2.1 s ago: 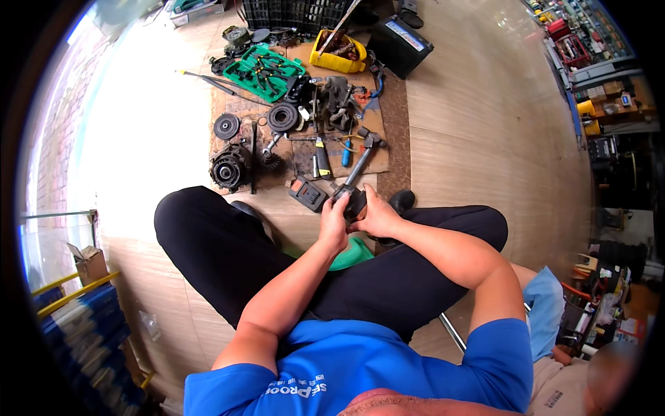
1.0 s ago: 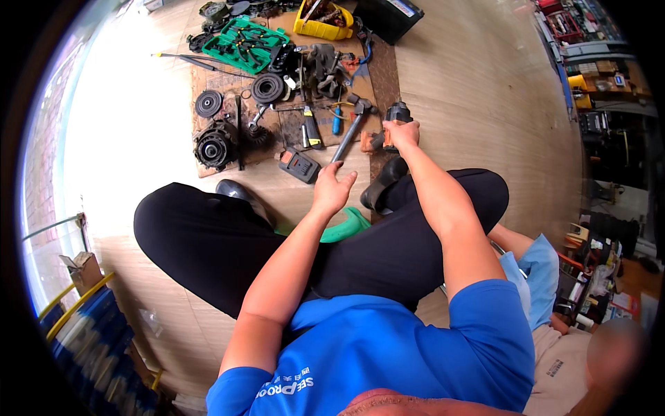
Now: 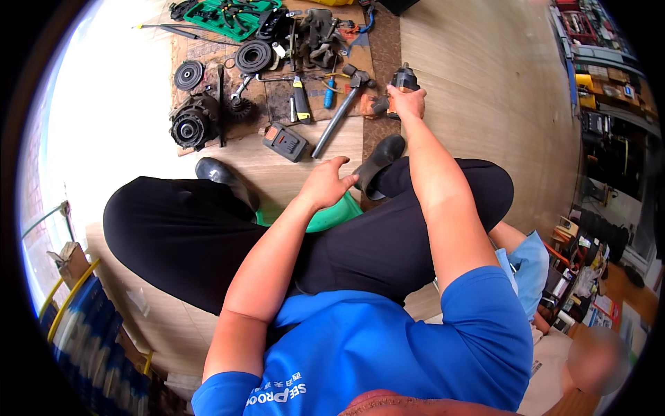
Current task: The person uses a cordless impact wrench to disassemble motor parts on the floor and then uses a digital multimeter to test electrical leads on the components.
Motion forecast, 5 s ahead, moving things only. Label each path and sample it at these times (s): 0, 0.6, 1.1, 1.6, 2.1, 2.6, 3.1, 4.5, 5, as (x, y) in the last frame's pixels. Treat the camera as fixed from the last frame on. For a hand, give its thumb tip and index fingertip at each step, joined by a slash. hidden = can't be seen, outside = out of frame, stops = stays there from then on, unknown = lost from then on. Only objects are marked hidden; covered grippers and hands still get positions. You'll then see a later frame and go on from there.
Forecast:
orange and black cordless impact wrench: (400, 92) (396, 93) (402, 97) (391, 101) (386, 149) (396, 148) (437, 138) (381, 125) (378, 126)
left hand: (356, 177)/(345, 159) (358, 191)/(350, 169) (359, 190)/(352, 169) (349, 155)/(327, 136) (381, 240)/(375, 154) (358, 254)/(369, 147) (361, 198)/(366, 181) (285, 147)/(283, 142) (282, 139)/(281, 141)
right hand: (389, 88)/(418, 93) (384, 93)/(415, 94) (392, 95)/(422, 96) (409, 90)/(404, 90) (438, 125)/(388, 109) (451, 123)/(399, 89) (492, 135)/(462, 90) (440, 127)/(418, 94) (433, 129)/(416, 93)

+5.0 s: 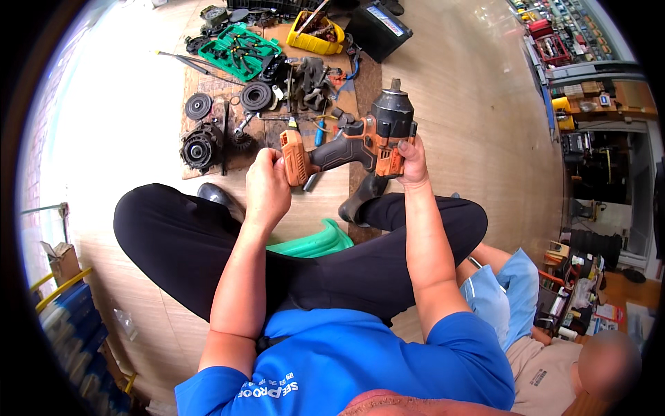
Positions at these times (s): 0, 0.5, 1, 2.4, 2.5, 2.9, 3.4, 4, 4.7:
orange and black cordless impact wrench: (359, 146) (363, 147) (367, 144) (370, 147) (369, 147) (376, 158) (380, 159) (373, 156) (362, 148)
left hand: (282, 157)/(281, 159) (285, 161)/(285, 159) (286, 152)/(286, 157) (287, 148)/(291, 146) (284, 144)/(289, 143) (302, 167)/(324, 156) (317, 180)/(331, 157) (311, 169)/(326, 150) (305, 167)/(323, 142)
right hand: (402, 144)/(388, 119) (404, 146)/(393, 120) (408, 148)/(399, 118) (410, 153)/(403, 117) (410, 153)/(402, 118) (430, 143)/(403, 122) (429, 145)/(397, 122) (422, 140)/(389, 122) (409, 136)/(374, 126)

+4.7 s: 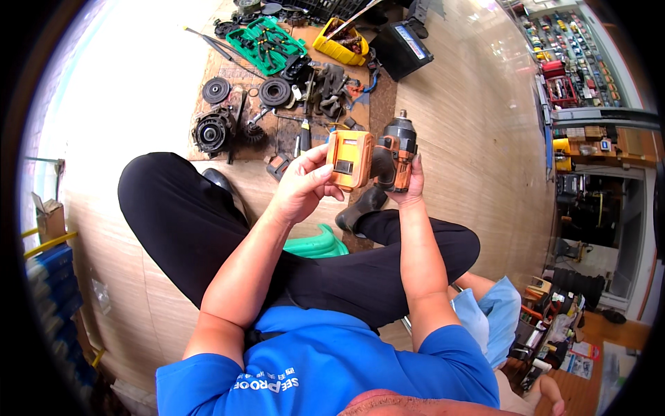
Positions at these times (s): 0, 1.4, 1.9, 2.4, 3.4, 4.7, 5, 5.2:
orange and black cordless impact wrench: (378, 159) (335, 186) (330, 169) (321, 173) (313, 173) stops
left hand: (329, 166)/(345, 147) (339, 183)/(339, 182) (324, 158)/(330, 160) (307, 153)/(318, 163) (299, 155)/(311, 166) (225, 79)/(219, 66) (224, 92)/(213, 75) (226, 86)/(219, 77)
right hand: (420, 155)/(389, 141) (350, 162)/(337, 174) (346, 155)/(331, 158) (339, 160)/(330, 165) (315, 175)/(325, 171) (319, 18)/(320, 21) outside outside

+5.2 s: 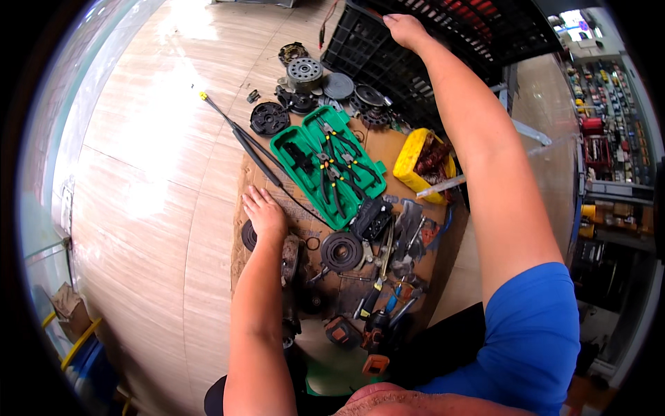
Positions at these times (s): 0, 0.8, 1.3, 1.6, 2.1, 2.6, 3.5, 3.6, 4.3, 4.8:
orange digital multimeter: hidden hidden (386, 15) (392, 6) (506, 70) (478, 357) outside outside outside outside
red and black test leads with probes: (324, 31) (324, 31) (324, 31) (321, 26) (507, 104) (523, 362) outside outside (493, 415) (512, 319)
right hand: (385, 16)/(388, 12) (365, 9)/(369, 20) (393, 6)/(395, 9) (396, 4)/(391, 8) (523, 89)/(490, 64) (495, 366)/(502, 336) outside outside (521, 367)/(526, 359) (517, 289)/(518, 285)

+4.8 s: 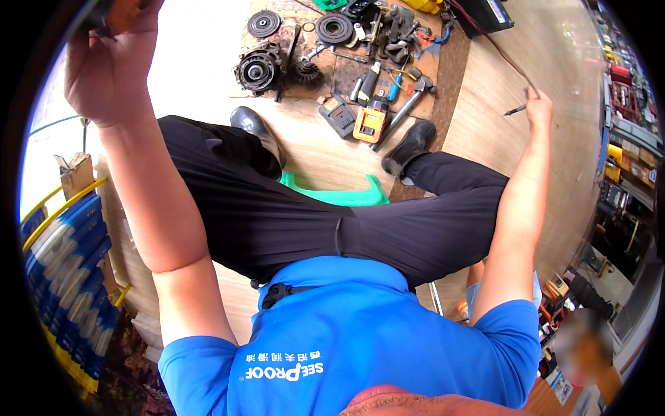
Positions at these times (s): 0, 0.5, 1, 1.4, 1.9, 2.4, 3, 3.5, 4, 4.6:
orange digital multimeter: (116, 15) (263, 24) (369, 69) (362, 65) (327, 52) (336, 47) (347, 55) (360, 63) (370, 74) (384, 77)
red and black test leads with probes: (526, 94) (460, 102) (405, 68) (406, 75) (395, 84) (379, 91) (393, 66) (390, 71) (404, 66) (422, 68)
right hand: (528, 85)/(529, 88) (472, 65)/(459, 78) (402, 56)/(393, 58) (394, 59)/(394, 59) (383, 75)/(381, 78) (370, 101)/(370, 96) (381, 68)/(378, 69) (373, 78)/(374, 72) (387, 60)/(388, 67) (411, 56)/(410, 55)

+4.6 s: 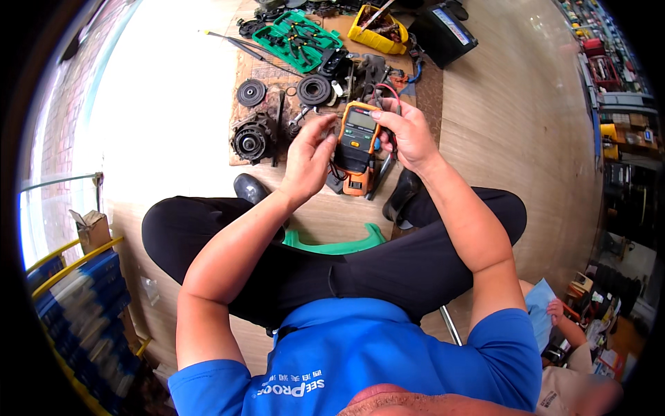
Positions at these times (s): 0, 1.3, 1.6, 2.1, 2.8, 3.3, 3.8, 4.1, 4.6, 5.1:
orange digital multimeter: (356, 137) (350, 142) (348, 141) (339, 135) (326, 131) (329, 131) (330, 130) (332, 132) (331, 134) (327, 136)
red and black test leads with probes: (391, 120) (385, 126) (387, 127) (380, 131) (365, 135) (369, 127) (364, 131) (363, 146) (358, 149) (355, 147)
left hand: (336, 137)/(332, 117) (347, 150)/(352, 138) (346, 150)/(351, 138) (335, 143)/(344, 132) (324, 137)/(332, 127) (326, 138)/(334, 127) (326, 138)/(334, 129) (327, 139)/(335, 130) stops
right hand: (375, 114)/(375, 112) (373, 112)/(367, 111) (376, 111)/(371, 114) (368, 129)/(362, 125) (364, 143)/(364, 138) (363, 135)/(364, 134) (358, 139)/(359, 135) (354, 145)/(352, 150) (347, 150)/(350, 154) (346, 152)/(349, 154)

